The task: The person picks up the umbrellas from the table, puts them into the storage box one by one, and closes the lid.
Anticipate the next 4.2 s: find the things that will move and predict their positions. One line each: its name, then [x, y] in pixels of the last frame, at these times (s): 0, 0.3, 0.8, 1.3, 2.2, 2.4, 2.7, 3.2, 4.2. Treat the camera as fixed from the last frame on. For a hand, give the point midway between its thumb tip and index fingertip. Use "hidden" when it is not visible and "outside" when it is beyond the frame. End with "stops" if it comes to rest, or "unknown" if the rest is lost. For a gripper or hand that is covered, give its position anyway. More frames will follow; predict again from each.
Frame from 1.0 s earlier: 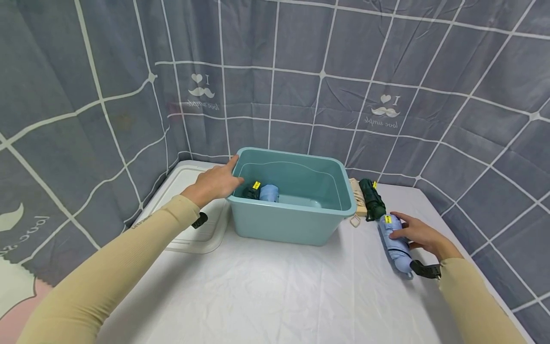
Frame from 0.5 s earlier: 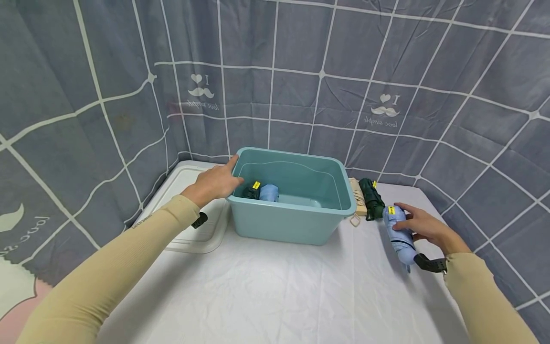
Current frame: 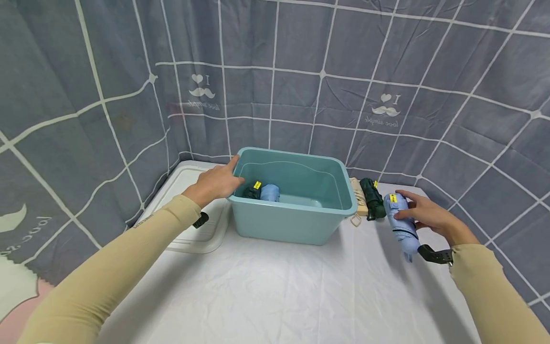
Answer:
light blue folded umbrella: [401, 225] [400, 217] [395, 203] [383, 189] [351, 174] [342, 174] [328, 175] [313, 179] [294, 192]
right hand: [393, 203] [392, 195] [388, 182] [376, 168] [345, 154] [335, 154] [322, 157] [305, 162] [284, 188]

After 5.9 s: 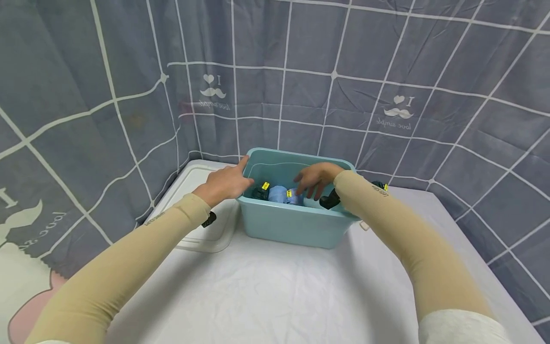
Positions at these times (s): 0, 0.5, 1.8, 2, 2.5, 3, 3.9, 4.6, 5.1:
dark green folded umbrella: [379, 186] [379, 186] [379, 186] [379, 186] [379, 186] [379, 186] [379, 186] [388, 201] [387, 202]
right hand: [291, 188] [298, 178] [349, 167] [359, 168] [375, 175] [381, 181] [383, 188] [380, 193] [380, 195]

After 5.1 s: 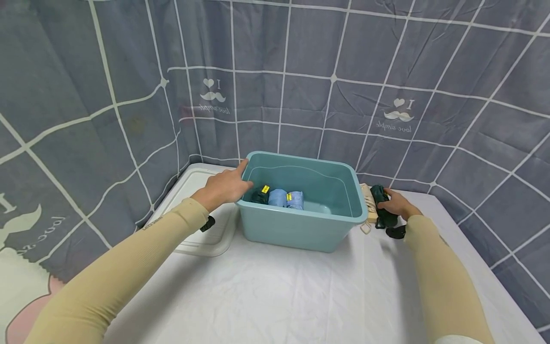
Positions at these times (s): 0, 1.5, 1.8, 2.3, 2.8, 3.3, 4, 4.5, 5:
dark green folded umbrella: [383, 206] [393, 201] [394, 196] [391, 188] [380, 180] [363, 181] [339, 183] [327, 190] [323, 196]
right hand: [380, 197] [393, 190] [392, 184] [389, 174] [376, 166] [357, 165] [330, 171] [316, 180] [311, 193]

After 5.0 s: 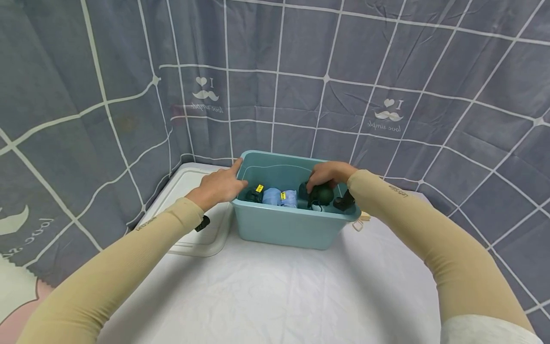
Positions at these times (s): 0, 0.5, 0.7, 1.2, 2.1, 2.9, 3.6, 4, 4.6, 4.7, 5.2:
dark green folded umbrella: [317, 194] [313, 198] [313, 200] [310, 201] stops
right hand: [305, 192] [301, 197] [301, 197] [301, 201] [307, 182] [333, 164] [358, 169] [364, 177] [362, 188] [360, 189] [359, 193]

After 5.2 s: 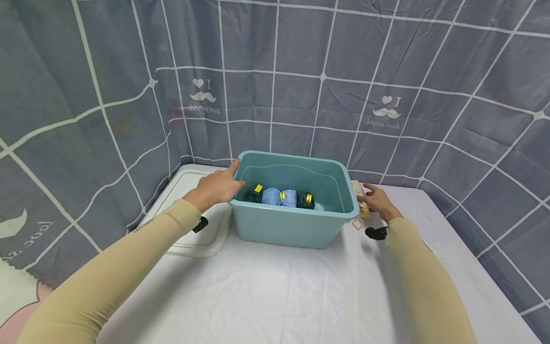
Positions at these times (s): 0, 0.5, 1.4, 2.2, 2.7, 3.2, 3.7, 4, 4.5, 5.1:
beige folded umbrella: [361, 201] [361, 201] [359, 200] [364, 199] [368, 189] [370, 179] [363, 172] [357, 172] [341, 176] [329, 183]
right hand: [358, 191] [357, 193] [355, 192] [363, 195] [367, 184] [368, 172] [359, 166] [352, 165] [334, 169] [317, 179]

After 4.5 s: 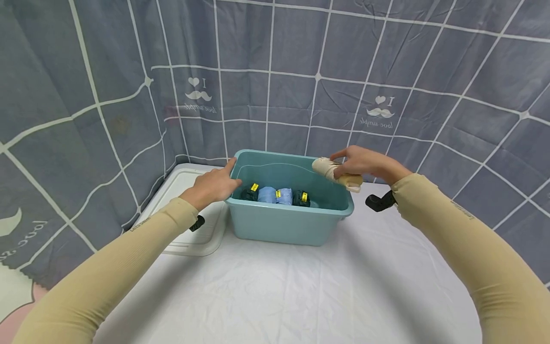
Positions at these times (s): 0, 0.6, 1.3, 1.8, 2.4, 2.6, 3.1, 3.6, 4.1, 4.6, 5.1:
beige folded umbrella: [336, 174] [324, 181] [321, 190] [319, 197] stops
right hand: [329, 167] [313, 178] [315, 191] [311, 198] [305, 189] [305, 183] [314, 170] [330, 159] [346, 161] [350, 170] [347, 179]

